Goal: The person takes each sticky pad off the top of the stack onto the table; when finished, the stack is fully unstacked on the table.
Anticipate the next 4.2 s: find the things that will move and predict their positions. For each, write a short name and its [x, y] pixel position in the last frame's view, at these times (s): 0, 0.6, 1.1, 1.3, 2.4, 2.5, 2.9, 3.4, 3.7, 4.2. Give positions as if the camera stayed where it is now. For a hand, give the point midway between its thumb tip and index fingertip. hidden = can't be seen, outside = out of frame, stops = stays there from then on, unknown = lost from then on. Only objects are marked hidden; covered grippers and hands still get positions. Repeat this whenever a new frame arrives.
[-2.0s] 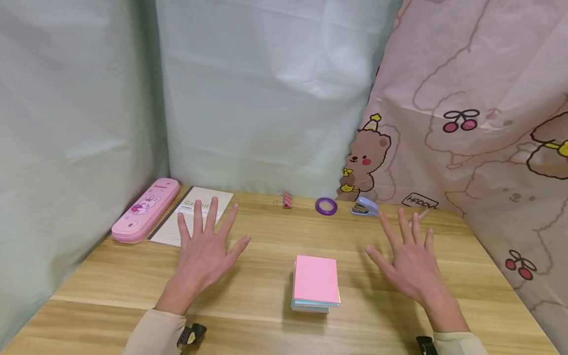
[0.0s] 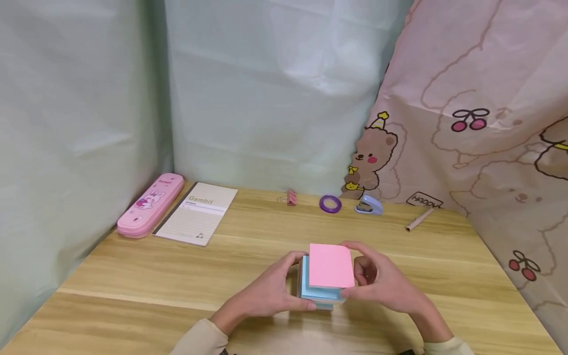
pink sticky note pad: [331, 266] [325, 220] [298, 204] [287, 205] [270, 223] stops
right hand: [333, 269] [325, 224] [298, 207] [288, 207] [269, 226] [269, 226] [274, 217] [308, 221] [324, 256] [322, 279]

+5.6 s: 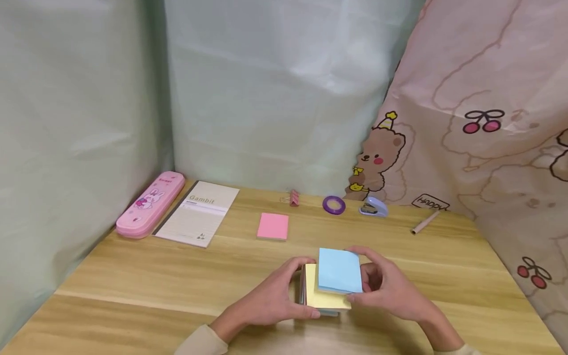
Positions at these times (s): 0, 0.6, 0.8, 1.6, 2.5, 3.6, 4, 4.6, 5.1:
blue sticky note pad: [340, 270] [338, 234] [333, 230] [314, 230] [307, 231] stops
right hand: [338, 275] [335, 237] [331, 232] [311, 229] [305, 233] [305, 232] [320, 227] [337, 267] [333, 281]

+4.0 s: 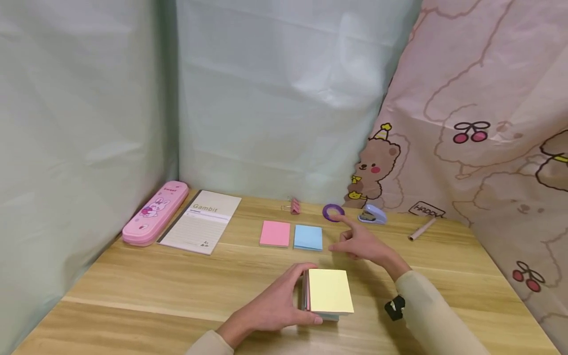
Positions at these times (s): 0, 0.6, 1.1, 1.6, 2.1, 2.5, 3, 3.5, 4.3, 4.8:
yellow sticky note pad: [330, 291] [330, 291] [330, 291] [331, 288] [332, 288] [333, 287] [334, 286] [339, 279] [353, 248] [349, 241]
right hand: [320, 232] [338, 270] [334, 284] [329, 291] [329, 291] [331, 290] [332, 288] [338, 282] [352, 249] [347, 242]

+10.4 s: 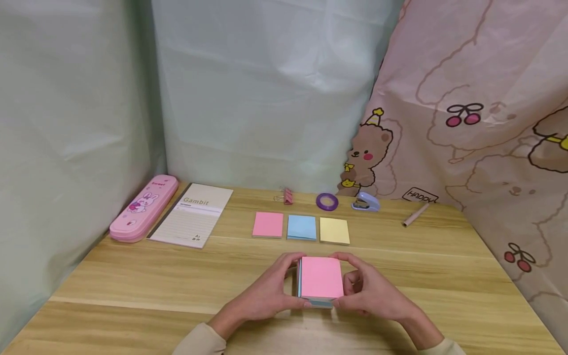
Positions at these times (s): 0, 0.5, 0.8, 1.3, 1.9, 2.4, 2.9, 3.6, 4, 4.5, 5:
pink sticky note pad: [322, 277] [324, 274] [332, 269] [355, 249] [372, 233] stops
right hand: [322, 280] [326, 277] [333, 270] [356, 250] [372, 236] [371, 235] [370, 236] [352, 244] [330, 271] [316, 283] [317, 283]

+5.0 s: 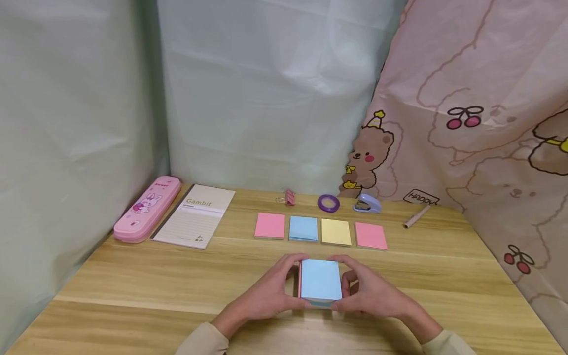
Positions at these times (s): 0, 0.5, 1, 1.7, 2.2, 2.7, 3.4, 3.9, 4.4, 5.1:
blue sticky note pad: [321, 279] [328, 279] [353, 258] [379, 260] [377, 269] stops
right hand: [319, 283] [326, 280] [352, 262] [378, 262] [377, 269] [377, 269] [379, 262] [340, 269] [317, 283] [320, 281]

